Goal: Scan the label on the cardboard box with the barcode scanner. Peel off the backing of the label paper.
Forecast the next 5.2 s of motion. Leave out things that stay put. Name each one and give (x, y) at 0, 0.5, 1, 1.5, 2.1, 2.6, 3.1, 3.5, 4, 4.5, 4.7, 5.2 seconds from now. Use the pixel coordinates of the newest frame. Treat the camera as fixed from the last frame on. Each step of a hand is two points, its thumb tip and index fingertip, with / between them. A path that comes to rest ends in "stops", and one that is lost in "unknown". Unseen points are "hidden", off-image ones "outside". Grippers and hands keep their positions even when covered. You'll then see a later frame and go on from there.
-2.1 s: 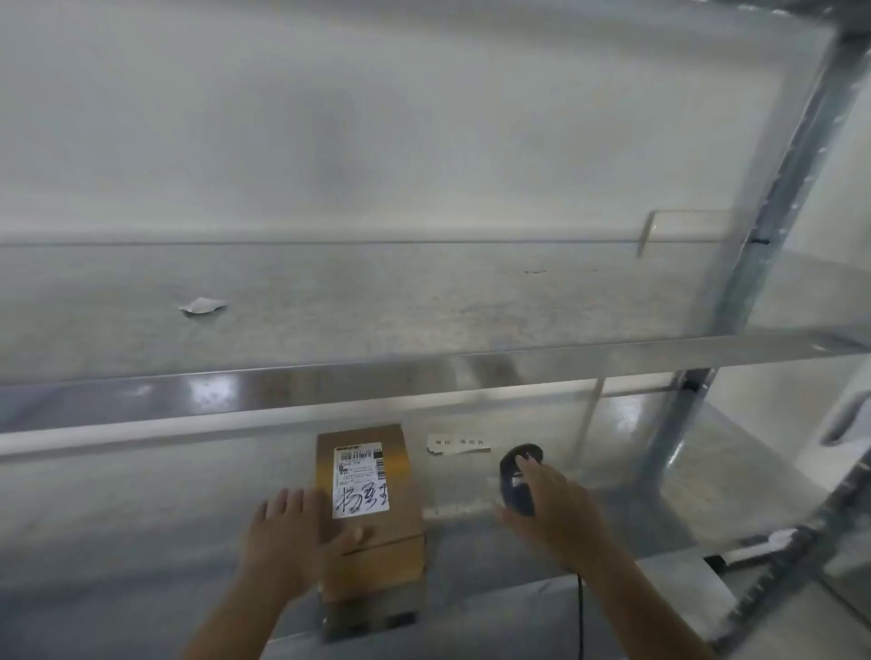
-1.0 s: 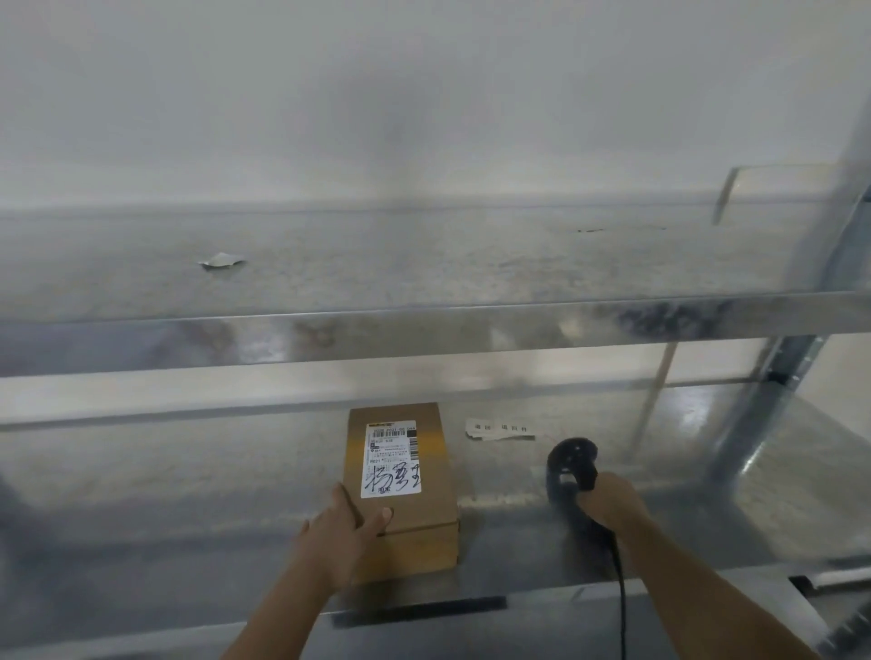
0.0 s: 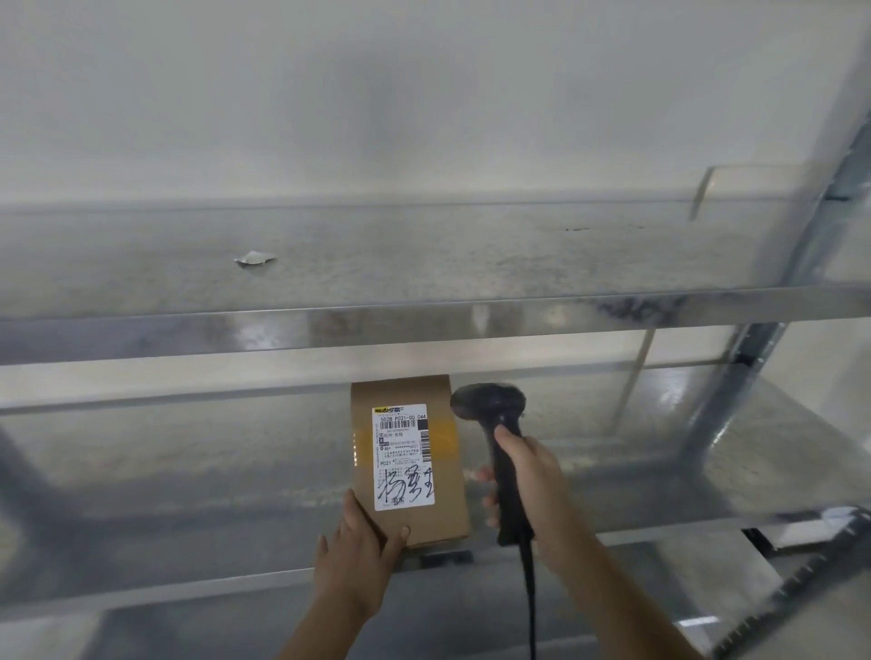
black barcode scanner: (504, 449) (430, 478) (428, 477) (433, 480) (433, 481) (433, 480) (445, 480) (505, 456) (611, 445) (621, 460) stops
left hand: (402, 520)/(350, 485) (397, 518)/(342, 486) (399, 519)/(352, 491) (399, 519)/(344, 484) (398, 520)/(346, 487) (397, 522)/(350, 487) (401, 523)/(352, 488) (401, 510)/(357, 484) (398, 487)/(369, 477) (397, 476)/(369, 467) stops
right hand: (487, 433)/(483, 452) (398, 470)/(409, 484) (401, 476)/(408, 489) (408, 481)/(415, 491) (408, 483)/(415, 495) (407, 482)/(413, 493) (416, 480)/(423, 490) (479, 451)/(488, 461) (602, 455)/(603, 461) (619, 463)/(624, 472) (622, 465)/(625, 476) (611, 457)/(624, 465)

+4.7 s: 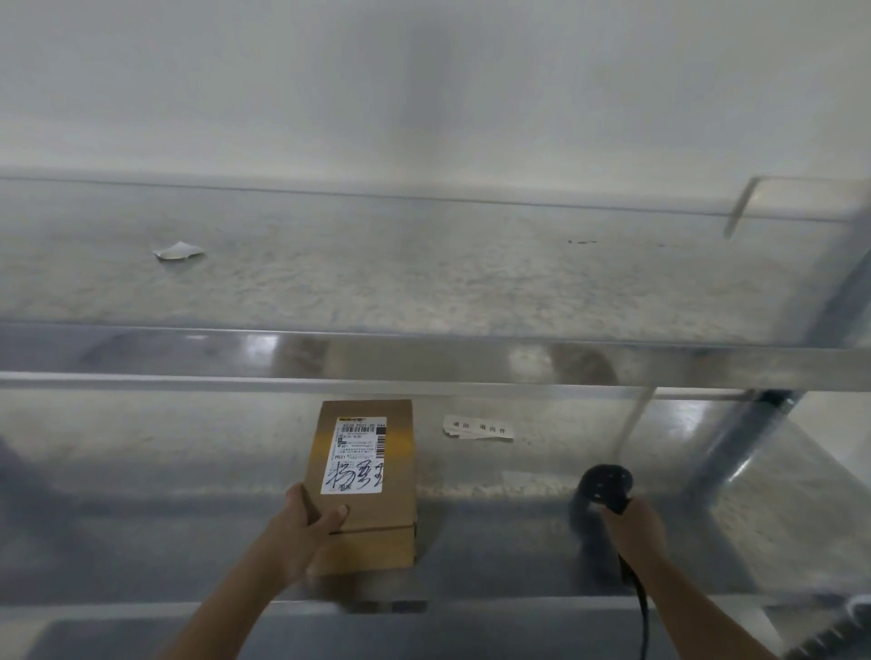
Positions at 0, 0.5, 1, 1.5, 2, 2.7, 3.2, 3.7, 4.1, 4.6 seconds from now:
white label with printed characters: (479, 429) (479, 429) (479, 429) (479, 429) (484, 442) (385, 440) (340, 484) (327, 489) (322, 478) (320, 478)
left hand: (346, 507)/(316, 488) (347, 507)/(320, 495) (363, 482)/(330, 476) (366, 489)/(326, 467) (369, 483)/(330, 475) (385, 459)/(412, 465) (337, 488)/(350, 502) (326, 482)/(345, 492) (320, 477)/(340, 495) (313, 482)/(330, 494)
right hand: (613, 516)/(614, 532) (601, 504)/(616, 514) (518, 462)/(522, 434) (495, 443)/(497, 427) (500, 476)/(500, 454) (416, 436)/(412, 442) (355, 492)/(350, 491) (342, 486)/(346, 491) (343, 486)/(341, 492) (324, 488)/(334, 488)

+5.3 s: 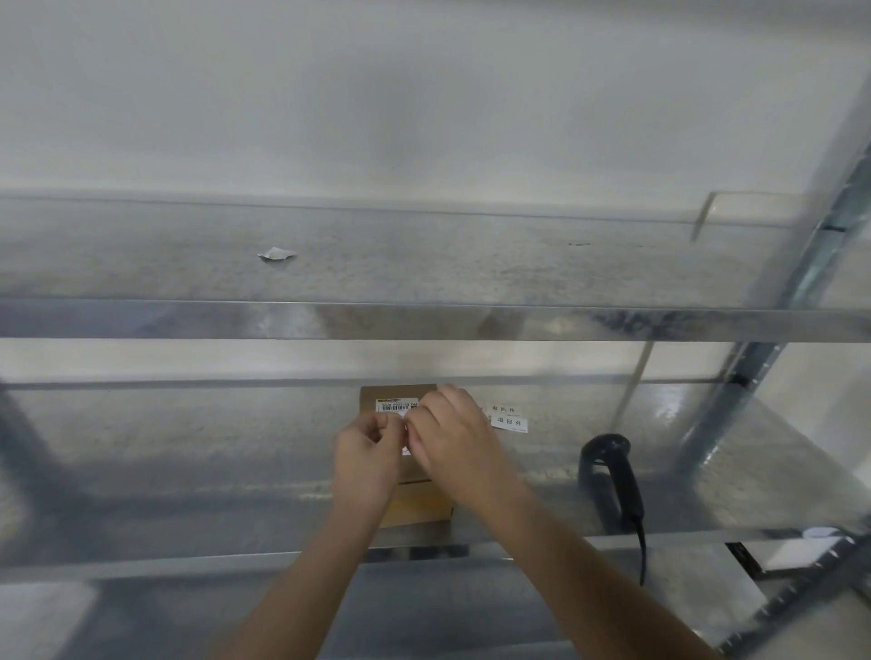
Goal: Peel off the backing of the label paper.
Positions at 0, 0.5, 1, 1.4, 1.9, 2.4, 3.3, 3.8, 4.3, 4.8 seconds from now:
white label with printed characters: (404, 416) (402, 412) (398, 412) (397, 419) (400, 421) (395, 419) (416, 422) (432, 451) (407, 414) (400, 409)
left hand: (394, 419)/(405, 437) (393, 411)/(407, 428) (391, 415)/(407, 434) (390, 425)/(404, 448) (396, 426)/(414, 441) (393, 425)/(406, 432) (385, 414)/(389, 406) (408, 425)/(415, 425) (399, 411)/(406, 407) (393, 414)/(410, 423)
right hand: (409, 421)/(416, 425) (410, 409)/(414, 420) (410, 407)/(412, 419) (411, 417)/(409, 429) (413, 417)/(412, 429) (411, 414)/(408, 429) (419, 413)/(412, 418) (418, 415)/(414, 414) (413, 404)/(414, 410) (405, 411)/(398, 410)

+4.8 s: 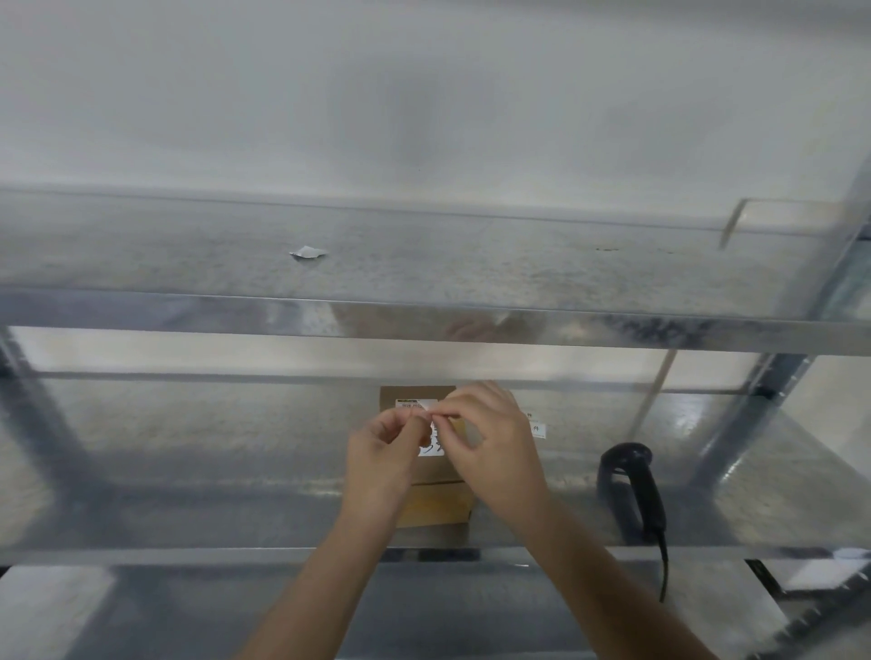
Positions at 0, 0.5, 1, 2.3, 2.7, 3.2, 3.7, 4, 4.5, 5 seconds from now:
white label with printed characters: (429, 410) (431, 417) (436, 412) (437, 419) (444, 410) (441, 415) (441, 434) (440, 432) (437, 427) (433, 420)
left hand: (421, 415)/(439, 424) (427, 420)/(447, 434) (431, 417)/(447, 429) (429, 420)/(437, 414) (433, 428)/(439, 413) (434, 422)/(441, 414) (433, 418)/(437, 410) (432, 415)/(437, 405) (428, 417)/(430, 419) (430, 423)/(442, 426)
right hand: (434, 412)/(427, 411) (440, 417)/(430, 416) (448, 411)/(437, 414) (442, 411)/(444, 412) (445, 413)/(435, 417) (443, 421)/(433, 422) (444, 415)/(437, 419) (442, 413)/(432, 419) (434, 414)/(427, 424) (433, 427)/(439, 440)

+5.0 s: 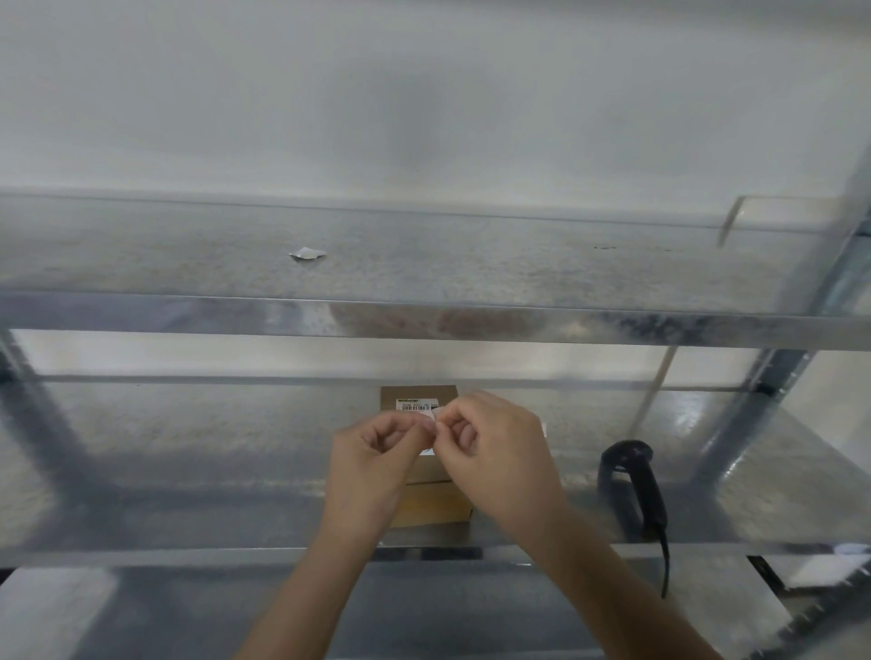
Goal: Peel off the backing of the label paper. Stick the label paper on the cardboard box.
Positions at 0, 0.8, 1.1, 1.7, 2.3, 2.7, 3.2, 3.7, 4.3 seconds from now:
white label with printed characters: (433, 418) (416, 419) (410, 425) (444, 419) (466, 413) (466, 423) (464, 414) (448, 400) (430, 407)
white label backing paper: hidden (477, 409) (551, 427) (545, 506) (546, 500) stops
left hand: (430, 421)/(441, 424) (382, 429)/(394, 432) (380, 433)/(392, 438) (414, 422)/(422, 431) (437, 412)/(446, 418) (453, 415)/(449, 411) (434, 420)/(426, 407) (427, 399)/(429, 407) (410, 407)/(408, 420)
right hand: (432, 425)/(438, 437) (503, 406)/(499, 409) (557, 431)/(552, 441) (561, 513)/(560, 512) (544, 471)/(545, 481) (483, 396)/(481, 433) (483, 416)/(484, 400) (461, 401)/(471, 385) (456, 407)/(461, 407)

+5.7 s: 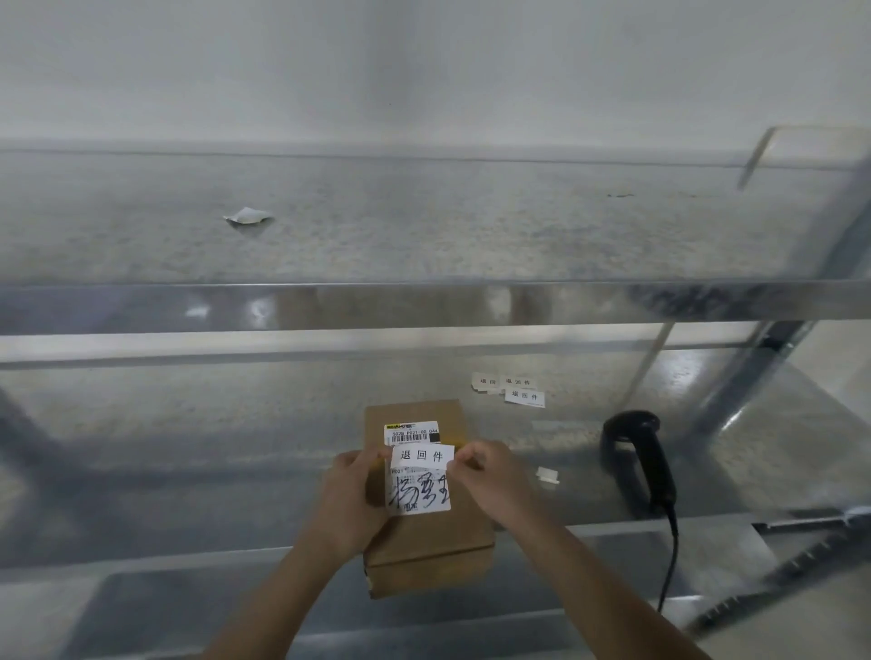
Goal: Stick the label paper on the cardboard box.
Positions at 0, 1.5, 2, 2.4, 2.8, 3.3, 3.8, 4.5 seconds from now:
white label with printed characters: (422, 456) (406, 410) (411, 411) (413, 417) (408, 423) (406, 428) stops
left hand: (404, 504)/(403, 452) (387, 409)/(385, 421) (387, 417)/(390, 417) (371, 421)/(372, 418) (366, 423)/(374, 424) (382, 432)/(384, 444) (376, 437)/(382, 451) (380, 433)/(383, 443)
right hand: (447, 460)/(446, 465) (429, 409)/(436, 429) (438, 415)/(439, 425) (439, 421)/(443, 436) (435, 421)/(437, 435) (432, 425)/(435, 441) (431, 421)/(436, 437) (433, 422)/(439, 434)

